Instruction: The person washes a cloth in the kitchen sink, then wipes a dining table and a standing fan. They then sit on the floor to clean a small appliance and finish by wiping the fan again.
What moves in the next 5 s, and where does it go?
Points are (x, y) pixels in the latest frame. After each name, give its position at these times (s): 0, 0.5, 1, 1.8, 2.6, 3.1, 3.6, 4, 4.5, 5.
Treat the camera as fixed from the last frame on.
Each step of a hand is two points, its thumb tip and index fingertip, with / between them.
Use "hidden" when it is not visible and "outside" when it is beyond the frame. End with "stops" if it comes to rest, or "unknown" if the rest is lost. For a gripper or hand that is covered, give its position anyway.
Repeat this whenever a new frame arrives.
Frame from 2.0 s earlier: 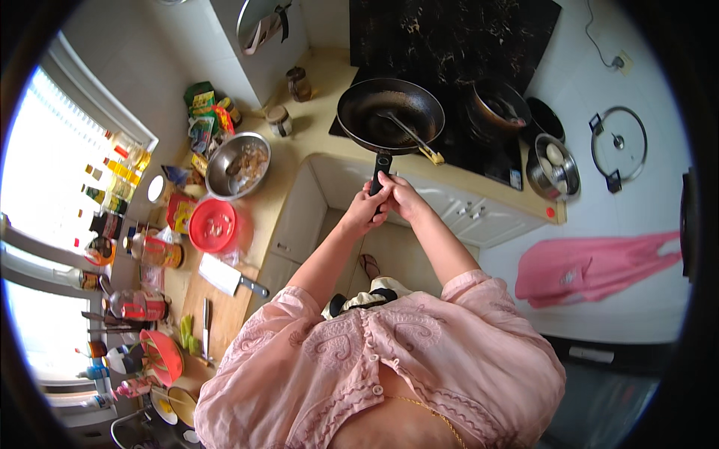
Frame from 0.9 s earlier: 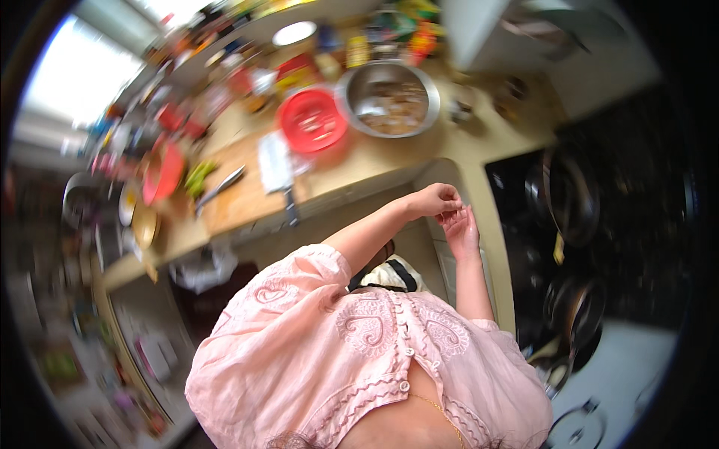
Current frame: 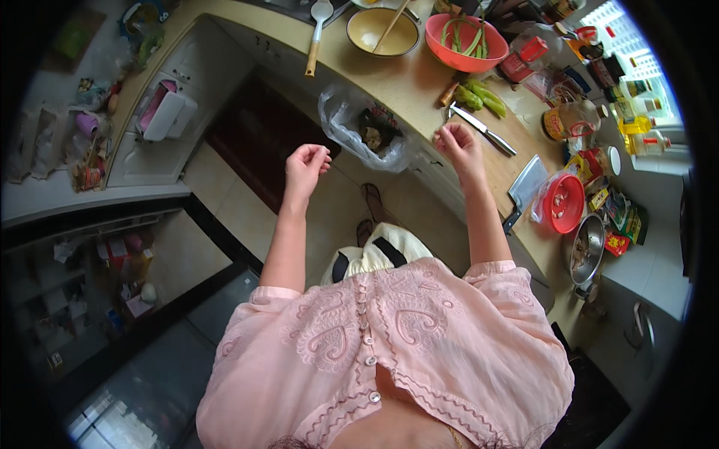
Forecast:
left hand: (323, 149)/(327, 152) (323, 116)/(326, 120) (316, 102)/(316, 105) (232, 20)/(244, 25) (235, 15)/(234, 15) (158, 139)/(158, 143) (133, 241)/(140, 249) (134, 286)/(143, 294) (160, 338)/(171, 343) (164, 377)/(172, 381)
right hand: (442, 131)/(440, 131) (433, 92)/(431, 95) (401, 79)/(401, 84) (277, 9)/(275, 13) outside (165, 77)/(168, 81) (118, 209)/(123, 211) (112, 264)/(117, 265) (125, 328)/(129, 328) (136, 357)/(140, 356)

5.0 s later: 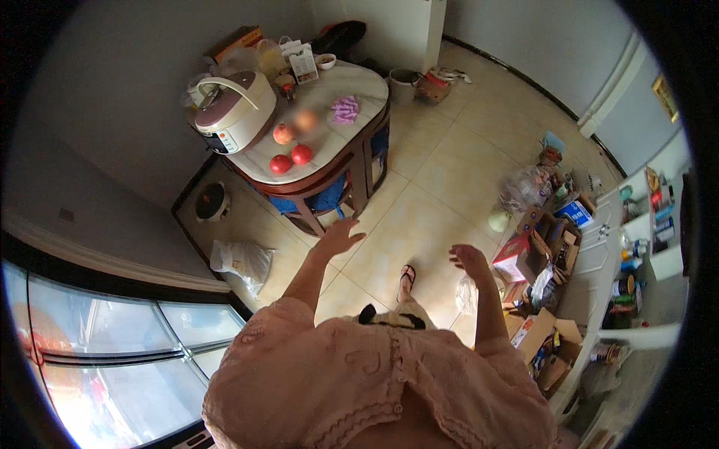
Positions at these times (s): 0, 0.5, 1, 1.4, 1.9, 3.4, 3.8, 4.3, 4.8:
purple cloth: (346, 109) (346, 109) (345, 117) (342, 113) (319, 235) outside outside outside outside
left hand: (364, 236)/(357, 223) (368, 159)/(361, 152) (355, 131)/(352, 121) (326, 120)/(329, 117) (317, 258)/(317, 250) outside outside outside outside
right hand: (458, 248)/(453, 247) (437, 154)/(433, 157) (437, 127)/(432, 131) (381, 107)/(378, 115) (309, 224)/(299, 228) outside outside outside outside

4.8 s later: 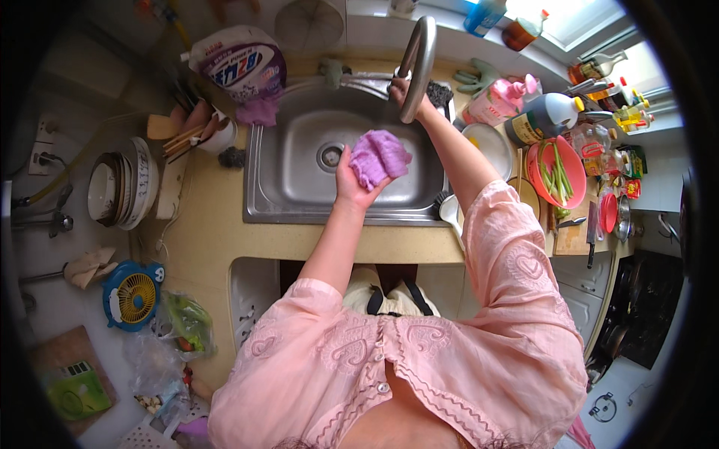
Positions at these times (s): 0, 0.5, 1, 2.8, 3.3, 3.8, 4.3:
left hand: (347, 145)/(376, 137) (363, 148)/(387, 141) (369, 156)/(380, 149) (368, 151)/(383, 139) (370, 157)/(382, 147) (369, 161)/(379, 155) (370, 162)/(380, 157)
right hand: (388, 93)/(390, 85) (392, 107)/(389, 94) (382, 154)/(385, 152) (392, 99)/(396, 97) (385, 156)/(389, 152) (374, 163)/(376, 170) (370, 159)/(373, 162)

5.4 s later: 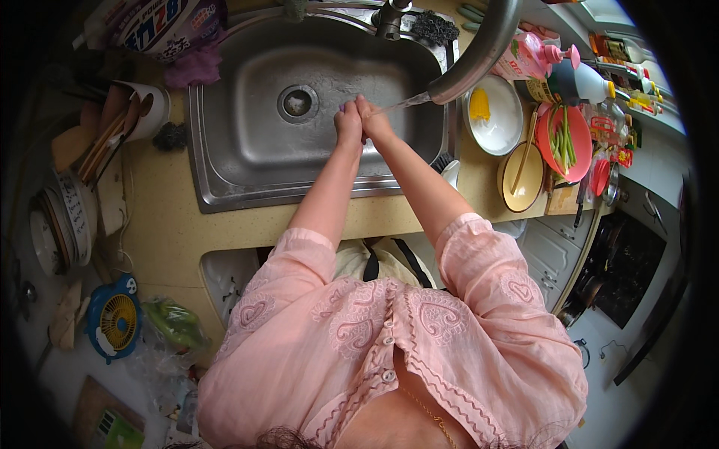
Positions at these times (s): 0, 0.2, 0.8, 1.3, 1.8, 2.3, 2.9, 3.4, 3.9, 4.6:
purple cloth: (349, 109) (352, 108) (361, 107) (368, 107) (365, 116) (361, 115) (345, 134) (369, 134) (411, 116) (376, 100)
left hand: (352, 103)/(363, 109) (344, 98)/(358, 99) (324, 112)/(331, 113) (365, 94)/(368, 92) (343, 103)/(366, 104) (350, 101)/(358, 100) (333, 94)/(337, 107) (352, 109)/(382, 114) (353, 115)/(359, 105) (303, 76)/(332, 78)
right hand: (361, 97)/(351, 110) (353, 98)/(352, 93) (357, 99)/(354, 111) (400, 83)/(398, 77) (394, 46)/(395, 34) (399, 22)/(401, 18) (404, 132)/(397, 129) (387, 126)/(384, 116) (408, 104)/(399, 106) (392, 76)/(379, 88)

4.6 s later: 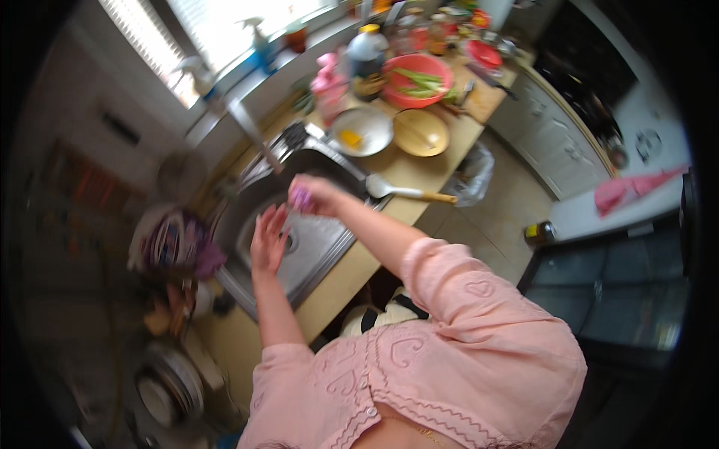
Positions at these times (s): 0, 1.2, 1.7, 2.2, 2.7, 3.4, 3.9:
purple cloth: (301, 198) hidden hidden (570, 399) (599, 418) (605, 429) (598, 439)
left hand: (259, 219)/(274, 209) (520, 238)/(515, 250) (531, 272)/(526, 281) (571, 401)/(572, 399) (602, 418)/(601, 417) (604, 430)/(604, 429) (602, 437)/(601, 437)
right hand: (296, 180)/(295, 191) (547, 358)/(548, 355) (556, 392)/(558, 390) (575, 408)/(576, 405) (598, 423)/(598, 423) (607, 431)/(606, 430) (601, 442)/(598, 442)

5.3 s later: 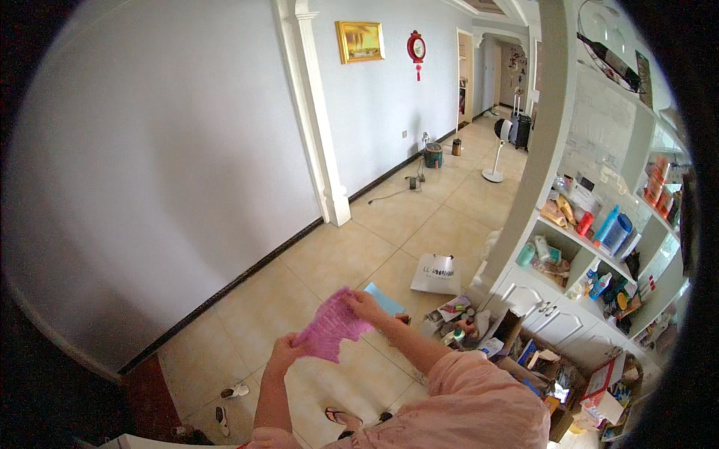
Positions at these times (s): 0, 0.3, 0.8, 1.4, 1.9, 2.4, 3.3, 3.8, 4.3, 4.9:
purple cloth: (333, 326) (285, 314) (196, 373) outside outside hidden hidden hidden hidden hidden
left hand: (310, 344)/(307, 343) (260, 321)/(260, 319) (176, 392)/(184, 391) outside unknown
right hand: (342, 299)/(341, 300) (303, 286)/(301, 295) (189, 333)/(193, 347) outside outside unknown

